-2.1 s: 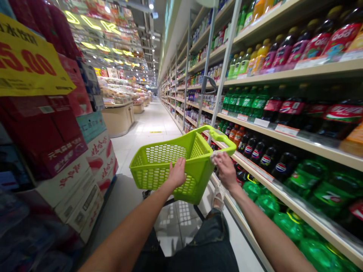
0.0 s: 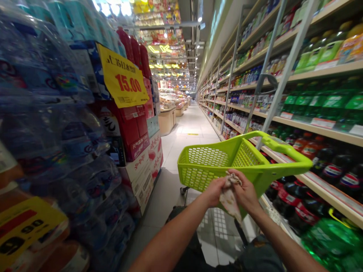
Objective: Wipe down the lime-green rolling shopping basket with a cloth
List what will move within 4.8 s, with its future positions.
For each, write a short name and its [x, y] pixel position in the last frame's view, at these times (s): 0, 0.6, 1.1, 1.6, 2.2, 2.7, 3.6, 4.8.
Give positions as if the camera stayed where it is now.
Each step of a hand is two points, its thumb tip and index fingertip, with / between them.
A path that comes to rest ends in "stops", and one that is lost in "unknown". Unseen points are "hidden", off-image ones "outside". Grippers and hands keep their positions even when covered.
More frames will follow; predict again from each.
lime-green rolling shopping basket: [233, 166] [233, 166] [233, 166] [228, 168] [229, 168] [228, 166] [227, 164] [228, 159]
whitish patterned cloth: [230, 195] [219, 195] [226, 189] [252, 180] [228, 174] [207, 165] [180, 166] [241, 160]
left hand: [230, 179]/[232, 182] [224, 184]/[226, 185] [229, 188]/[228, 183] [213, 180]/[217, 165] [208, 180]/[210, 165] [192, 176]/[196, 163] [174, 171]/[173, 156] [198, 175]/[206, 163]
right hand: [233, 179]/[228, 170] [216, 201]/[216, 186] [233, 192]/[223, 183] [255, 190]/[245, 187] [233, 183]/[225, 179] [210, 177]/[204, 174] [181, 176]/[178, 174] [247, 168]/[237, 163]

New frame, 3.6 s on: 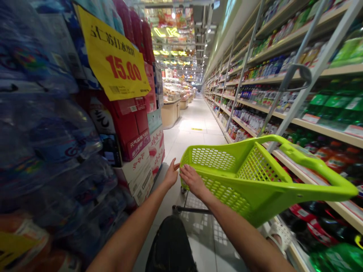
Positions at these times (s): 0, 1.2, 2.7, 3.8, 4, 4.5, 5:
lime-green rolling shopping basket: [241, 178] [245, 175] [255, 171] stops
whitish patterned cloth: [183, 170] [259, 173] [229, 172] hidden hidden hidden hidden
left hand: [177, 175]/[176, 158] [204, 183]/[213, 170] [231, 177]/[228, 164] [223, 180]/[229, 175] [199, 173]/[205, 170] [197, 174]/[203, 170] [208, 177]/[212, 171]
right hand: [184, 183]/[180, 180] [264, 184]/[251, 175] [229, 179]/[228, 163] [241, 183]/[237, 175] stops

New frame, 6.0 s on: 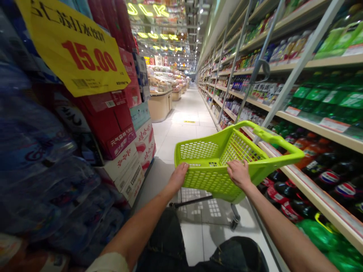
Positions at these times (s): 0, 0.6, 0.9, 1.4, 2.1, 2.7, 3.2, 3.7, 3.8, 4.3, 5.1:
whitish patterned cloth: hidden [209, 175] [209, 175] [209, 175] [219, 180] [220, 178] [221, 177] [222, 175] [224, 176] [224, 176] [229, 179]
left hand: [185, 172]/[191, 167] [202, 182]/[206, 176] [201, 177]/[204, 171] [197, 175]/[201, 169] [212, 187]/[218, 181] [213, 186]/[220, 181] [219, 187]/[226, 182] [217, 184]/[224, 179] [211, 180]/[218, 175] [208, 178]/[216, 174] [219, 185]/[227, 182]
right hand: [228, 168]/[225, 164] [219, 178]/[217, 171] [220, 178]/[218, 173] [222, 181]/[223, 178] [233, 185]/[234, 176] [237, 184]/[244, 175] [240, 184]/[247, 176] [242, 182]/[245, 175] [242, 182]/[245, 175] [247, 183]/[247, 176] [251, 185]/[249, 178]

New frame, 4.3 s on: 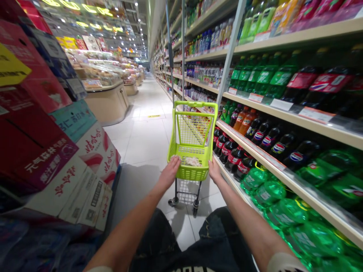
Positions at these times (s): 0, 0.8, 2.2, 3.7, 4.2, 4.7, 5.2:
lime-green rolling shopping basket: [192, 142] [193, 143] [191, 143] [194, 145] [194, 146] [190, 149] [189, 149]
whitish patterned cloth: [192, 161] [194, 162] [191, 161] [192, 163] [190, 181] [198, 170] [183, 189]
left hand: [176, 168]/[182, 162] [187, 171]/[193, 165] [186, 170]/[193, 163] [180, 170]/[187, 163] [185, 178]/[186, 168] [168, 174]/[170, 163] [171, 184]/[172, 174]
right hand: [209, 160]/[209, 154] [212, 160]/[210, 155] [207, 162]/[206, 155] [208, 164]/[206, 158] [196, 182]/[195, 170] [200, 179]/[191, 173] [190, 187]/[185, 181]

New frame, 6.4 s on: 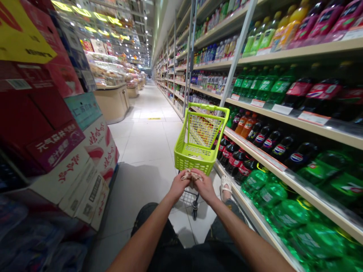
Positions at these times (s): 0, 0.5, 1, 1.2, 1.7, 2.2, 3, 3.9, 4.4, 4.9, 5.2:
whitish patterned cloth: [191, 177] [193, 183] [191, 180] [188, 189] [204, 166] [181, 155] [176, 157] [197, 160] [203, 167] [200, 158] [207, 159]
left hand: [190, 180]/[189, 171] [193, 193]/[197, 190] [193, 184]/[190, 182] [193, 187]/[189, 189] [193, 187]/[191, 182] [170, 173]/[170, 166] [166, 175]/[167, 166] [181, 176]/[184, 165] [185, 177]/[189, 166] [184, 169]/[188, 159] [180, 163]/[185, 154]
right hand: [195, 177]/[191, 171] [195, 181]/[195, 176] [195, 184]/[194, 172] [188, 202]/[184, 182] [202, 177]/[196, 171] [183, 169]/[177, 166] [178, 169]/[173, 165] [198, 175]/[192, 170] [206, 178]/[199, 173] [207, 181]/[200, 176] [211, 166]/[206, 157]

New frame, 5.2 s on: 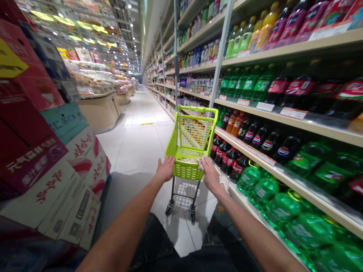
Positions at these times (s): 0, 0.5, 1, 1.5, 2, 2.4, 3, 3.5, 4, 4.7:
lime-green rolling shopping basket: [191, 144] [187, 150] [195, 154] [199, 154] stops
whitish patterned cloth: [199, 162] [197, 171] [201, 179] [197, 180] [197, 176] [201, 174] [197, 177] [202, 177] [200, 173] [200, 173]
left hand: [171, 168]/[176, 158] [169, 183]/[174, 168] [189, 198]/[192, 178] [193, 202]/[196, 180] [187, 195]/[192, 175] stops
right hand: [202, 168]/[196, 160] [205, 180]/[197, 172] [218, 186]/[209, 181] [198, 189]/[197, 175] [209, 181]/[202, 175] [213, 182]/[206, 174] [205, 185]/[196, 177] [210, 182]/[204, 173] [228, 173]/[222, 165] [214, 180]/[207, 171]

